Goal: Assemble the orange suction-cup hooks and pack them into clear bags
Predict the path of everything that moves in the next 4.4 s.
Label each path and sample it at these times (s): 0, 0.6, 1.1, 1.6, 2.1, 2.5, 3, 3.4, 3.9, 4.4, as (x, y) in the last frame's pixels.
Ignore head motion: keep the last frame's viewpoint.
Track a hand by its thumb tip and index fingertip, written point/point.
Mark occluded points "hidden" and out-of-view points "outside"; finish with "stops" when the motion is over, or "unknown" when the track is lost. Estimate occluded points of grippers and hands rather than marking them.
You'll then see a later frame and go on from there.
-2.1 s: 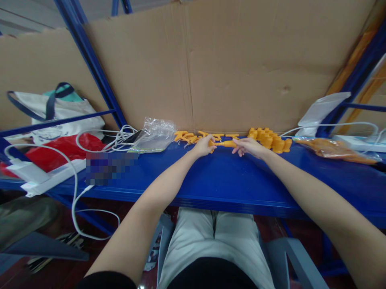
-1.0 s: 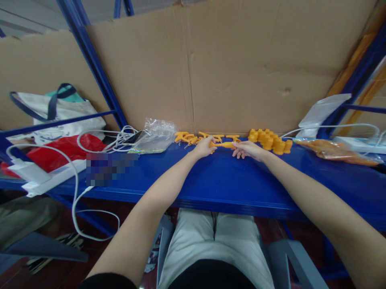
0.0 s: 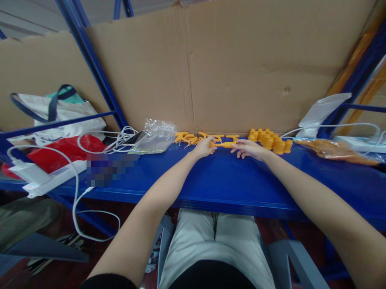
orange hook with cup attached: (227, 144) (228, 142) (238, 131) (234, 138) (231, 140) (234, 140) (240, 142) stops
orange T-shaped hook with metal spiral: hidden hidden (216, 138) (216, 138) (216, 138) (216, 138) (214, 139) (212, 144) (214, 151) (216, 150)
left hand: (216, 149)/(215, 144) (215, 146)/(215, 134) (212, 149)/(214, 148) (208, 149)/(214, 146) (208, 150)/(215, 146) (208, 150)/(214, 147) (205, 137)/(211, 130) (207, 141)/(210, 141) (209, 150)/(212, 150) (213, 153)/(211, 154)
right hand: (230, 145)/(230, 145) (233, 140)/(232, 142) (239, 134)/(243, 129) (234, 140)/(235, 136) (229, 144)/(230, 139) (233, 144)/(234, 141) (245, 135)/(242, 132) (251, 138)/(249, 136) (250, 142)/(249, 139) (250, 142)/(248, 137)

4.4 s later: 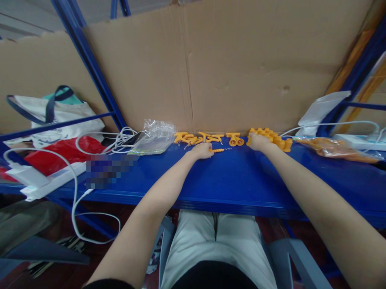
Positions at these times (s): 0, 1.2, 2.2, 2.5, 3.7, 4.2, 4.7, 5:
orange cup base: hidden (250, 143) (240, 143) (238, 143) (232, 143) (230, 144) stops
left hand: (213, 153)/(211, 154) (213, 152)/(211, 152) (209, 146)/(209, 141) (210, 147)/(210, 143) (213, 147)/(214, 142) stops
right hand: (249, 142)/(248, 137) (246, 148)/(248, 147) (240, 148)/(237, 143) (242, 147)/(238, 141) (237, 146)/(231, 142) (232, 141)/(234, 141) (232, 142)/(234, 144) (231, 137)/(234, 148)

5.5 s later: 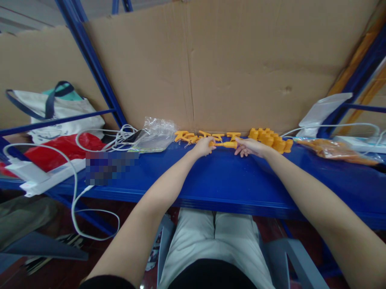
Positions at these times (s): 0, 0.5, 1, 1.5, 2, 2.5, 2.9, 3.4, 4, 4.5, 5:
orange T-shaped hook with metal spiral: (217, 144) (217, 144) (217, 145) (216, 144) (216, 144) (216, 144) (221, 131) (239, 133) stops
orange cup base: (230, 144) (230, 144) (229, 144) (228, 144) (228, 144) (228, 143) (237, 132) (246, 136) (246, 139) (246, 142) (245, 142)
left hand: (214, 148)/(215, 145) (214, 148)/(215, 145) (214, 148)/(215, 144) (214, 148)/(214, 144) (212, 148)/(213, 145) (213, 148)/(214, 144) (211, 143)/(214, 128) (210, 148)/(211, 146) (210, 147)/(211, 146) (208, 147)/(208, 147) (207, 146)/(206, 145)
right hand: (232, 138)/(234, 147) (232, 143)/(235, 147) (231, 144)/(232, 145) (230, 139)/(234, 146) (229, 136)/(230, 145) (231, 138)/(233, 145) (240, 129)/(241, 132) (240, 136)/(247, 134) (244, 140)/(249, 137) (244, 144)/(243, 139) (243, 144)/(245, 135)

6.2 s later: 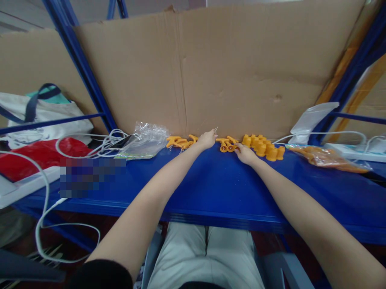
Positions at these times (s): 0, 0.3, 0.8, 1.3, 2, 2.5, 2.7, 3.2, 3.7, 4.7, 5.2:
orange T-shaped hook with metal spiral: (213, 138) (206, 150) (209, 154) (209, 154) (209, 154) (209, 154) (209, 154) (209, 151) stops
orange cup base: hidden hidden hidden hidden hidden (254, 150) (247, 154) (243, 148) (233, 149) (223, 148) (223, 149)
left hand: (215, 135)/(215, 134) (211, 148)/(210, 149) (207, 156)/(206, 155) (207, 157)/(206, 157) (207, 157)/(205, 158) (207, 157)/(205, 159) (207, 156)/(205, 158) (207, 156)/(206, 152) stops
right hand: (235, 149)/(233, 144) (232, 149)/(231, 145) (233, 148)/(234, 147) (232, 149)/(233, 146) (258, 145)/(261, 142) (253, 145)/(255, 144) (244, 150)/(246, 149) (243, 151)/(239, 147) (235, 151)/(228, 147) (225, 146)/(227, 146) (226, 149)/(226, 149)

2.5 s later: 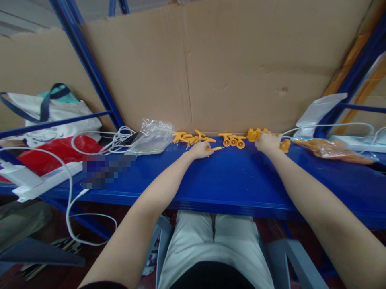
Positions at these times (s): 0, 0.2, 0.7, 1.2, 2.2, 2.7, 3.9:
orange cup base: (258, 144) (252, 148) (247, 142) (237, 143) (227, 143) stops
left hand: (212, 151)/(210, 153) (212, 151)/(210, 153) (212, 150)/(211, 147) (211, 150)/(210, 146) (212, 150)/(212, 143) stops
right hand: (257, 139)/(259, 138) (249, 144)/(250, 143) (247, 145)/(244, 142) (240, 145)/(232, 142) (229, 141)/(231, 140) (231, 143)/(231, 143) (229, 142)/(229, 145)

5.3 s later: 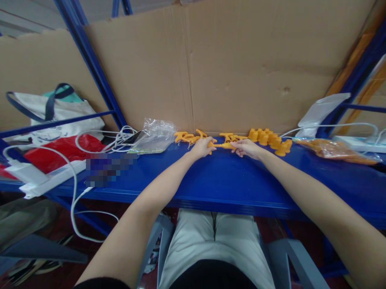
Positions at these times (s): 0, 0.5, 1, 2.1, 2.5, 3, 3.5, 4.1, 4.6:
orange T-shaped hook with metal spiral: (216, 145) (217, 146) (215, 144) (214, 142) (227, 127) (232, 136) (233, 136) (234, 136) (236, 136)
orange cup base: (228, 145) (230, 146) (227, 144) (227, 142) (240, 129) (241, 139) (240, 141) (240, 143) (244, 142)
left hand: (213, 148)/(214, 144) (214, 148)/(215, 143) (212, 147)/(213, 142) (213, 145)/(211, 132) (207, 147)/(207, 138) (208, 148)/(208, 147) stops
right hand: (227, 143)/(232, 149) (231, 139)/(231, 148) (230, 139)/(229, 146) (230, 141)/(230, 140) (238, 130)/(241, 125) (239, 141)/(238, 135) (239, 143)/(237, 140) (244, 143)/(236, 136) (248, 144)/(243, 138)

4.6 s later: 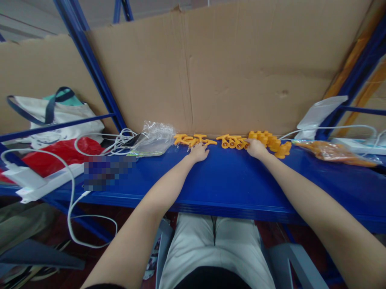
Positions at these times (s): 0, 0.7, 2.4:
orange T-shaped hook with metal spiral: (210, 142) (209, 145) (196, 139)
left hand: (208, 149)/(207, 148) (201, 149)/(204, 144) (196, 135)/(192, 128)
right hand: (247, 146)/(243, 140) (245, 149)/(237, 141) (241, 150)/(235, 141)

